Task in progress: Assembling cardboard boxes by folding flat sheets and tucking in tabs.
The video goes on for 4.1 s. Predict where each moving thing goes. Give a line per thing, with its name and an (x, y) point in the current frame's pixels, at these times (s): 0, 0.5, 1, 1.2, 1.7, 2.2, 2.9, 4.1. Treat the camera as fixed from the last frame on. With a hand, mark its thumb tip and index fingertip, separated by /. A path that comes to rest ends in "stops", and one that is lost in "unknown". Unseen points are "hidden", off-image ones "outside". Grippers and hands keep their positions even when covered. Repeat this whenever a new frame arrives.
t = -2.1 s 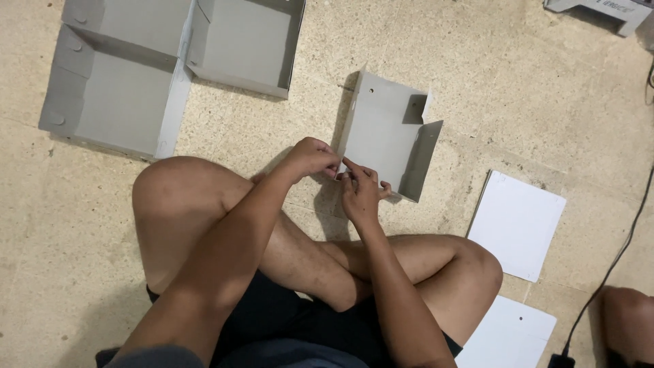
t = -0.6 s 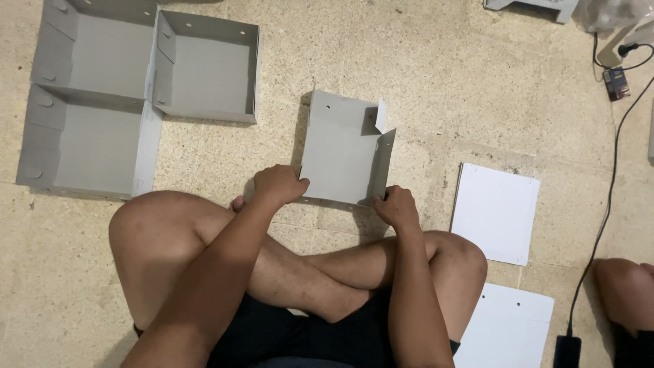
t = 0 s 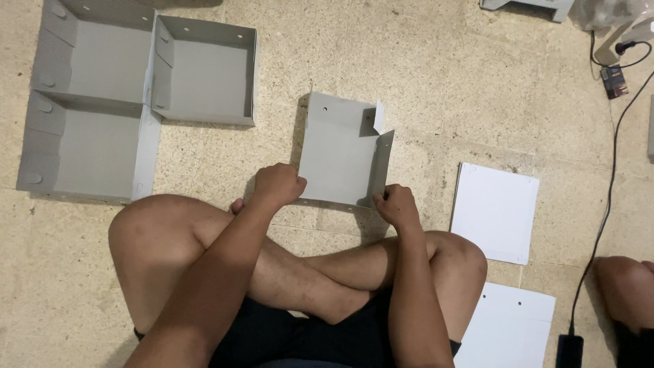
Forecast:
gray cardboard box: (343, 153) (344, 153) (344, 152) (344, 153) (343, 151) (346, 151) (337, 163) (326, 160)
left hand: (297, 177)/(288, 191) (301, 164)/(293, 180) (300, 181)/(288, 189) (298, 183)/(289, 189) (294, 171)/(285, 177) (325, 189)/(309, 205) (289, 152)/(284, 166) (296, 181)/(298, 201)
right hand: (380, 194)/(384, 207) (387, 181)/(387, 191) (388, 183)/(387, 191) (386, 178)/(394, 176) (382, 188)/(378, 187) (399, 183)/(396, 171) (347, 211)/(346, 210) (374, 144)/(372, 143)

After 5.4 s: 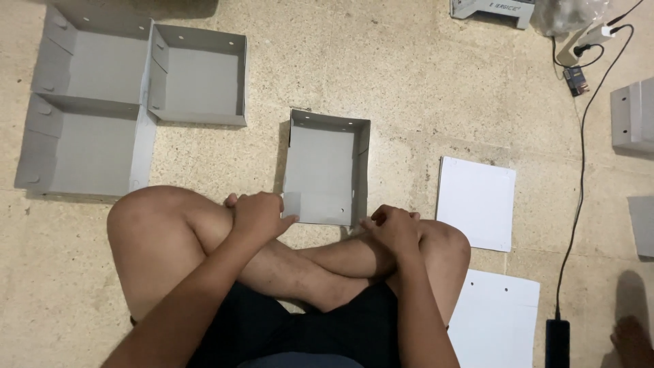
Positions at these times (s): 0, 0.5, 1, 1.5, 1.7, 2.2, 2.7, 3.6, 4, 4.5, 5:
gray cardboard box: (326, 168) (328, 170) (330, 168) (332, 161) (334, 158) (332, 155) stops
left hand: (290, 216)/(276, 213) (290, 221)/(280, 222) (288, 216)/(281, 221) (291, 195)/(279, 212) (293, 191)/(279, 204) (293, 178)/(284, 185) (290, 175)/(287, 183) stops
right hand: (365, 219)/(375, 219) (363, 232)/(370, 230) (365, 222)/(367, 220) (372, 203)/(374, 206) (374, 194)/(380, 200) (372, 180)/(375, 189) (371, 180)/(373, 190) (340, 191)/(333, 192) (340, 190)/(335, 192) (290, 187)/(298, 180) (288, 185)/(294, 181)

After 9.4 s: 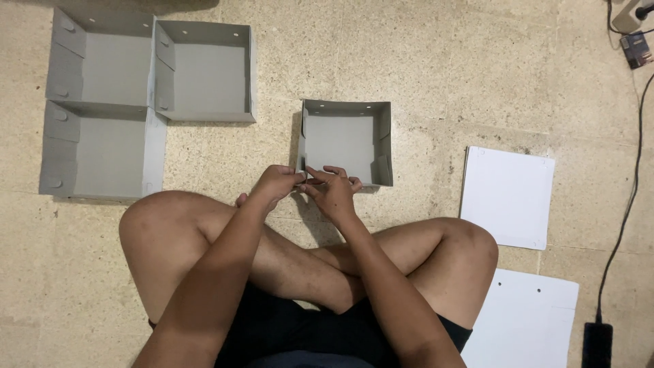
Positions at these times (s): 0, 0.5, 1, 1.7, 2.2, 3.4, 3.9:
right hand: (301, 187)/(306, 169) (306, 178)/(309, 174) (316, 176)/(311, 180) (313, 177)/(310, 182) (311, 175)/(306, 177) (310, 178)/(312, 180) (311, 181)/(312, 180)

